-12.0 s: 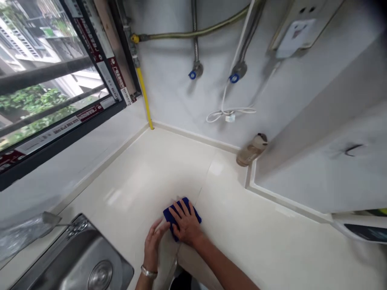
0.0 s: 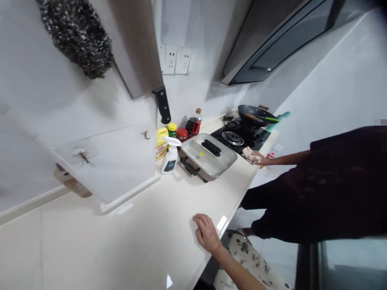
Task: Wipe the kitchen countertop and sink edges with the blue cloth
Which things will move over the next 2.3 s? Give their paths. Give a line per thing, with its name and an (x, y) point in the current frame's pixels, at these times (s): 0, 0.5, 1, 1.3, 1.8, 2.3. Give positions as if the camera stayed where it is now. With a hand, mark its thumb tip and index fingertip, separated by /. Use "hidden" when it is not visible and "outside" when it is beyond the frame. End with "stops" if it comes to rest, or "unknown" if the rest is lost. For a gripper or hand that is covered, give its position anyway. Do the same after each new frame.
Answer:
blue cloth: hidden hidden (154, 240) (142, 258) (96, 255) (166, 209)

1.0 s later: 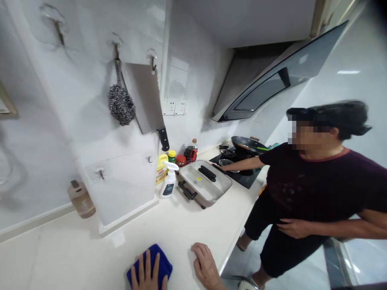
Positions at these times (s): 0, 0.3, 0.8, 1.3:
blue cloth: (149, 270) outside (89, 281) (164, 234)
left hand: (162, 276)/(160, 254) outside/(144, 272) (102, 276)/(93, 265) (174, 238)/(168, 223)

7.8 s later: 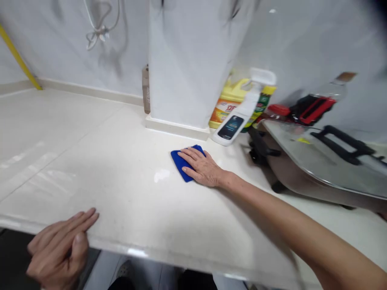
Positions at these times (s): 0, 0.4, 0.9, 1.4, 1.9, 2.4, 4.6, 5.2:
blue cloth: (188, 162) (303, 244) outside (95, 263) (41, 246) (102, 248) (254, 266) (365, 287)
right hand: (184, 169)/(179, 155) (294, 250)/(282, 220) outside/(269, 250) (89, 269)/(60, 261) (53, 260)/outside (111, 262)/(80, 269) (264, 276)/(244, 268) (346, 286)/(372, 285)

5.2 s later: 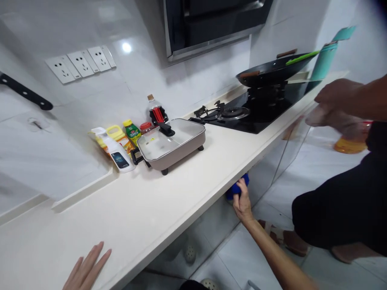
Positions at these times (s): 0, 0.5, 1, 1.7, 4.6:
blue cloth: (238, 186) (244, 180) (195, 226) (235, 189) hidden
right hand: (236, 194)/(236, 183) (240, 183)/(249, 172) (192, 232)/(207, 215) (230, 195)/(241, 181) unknown

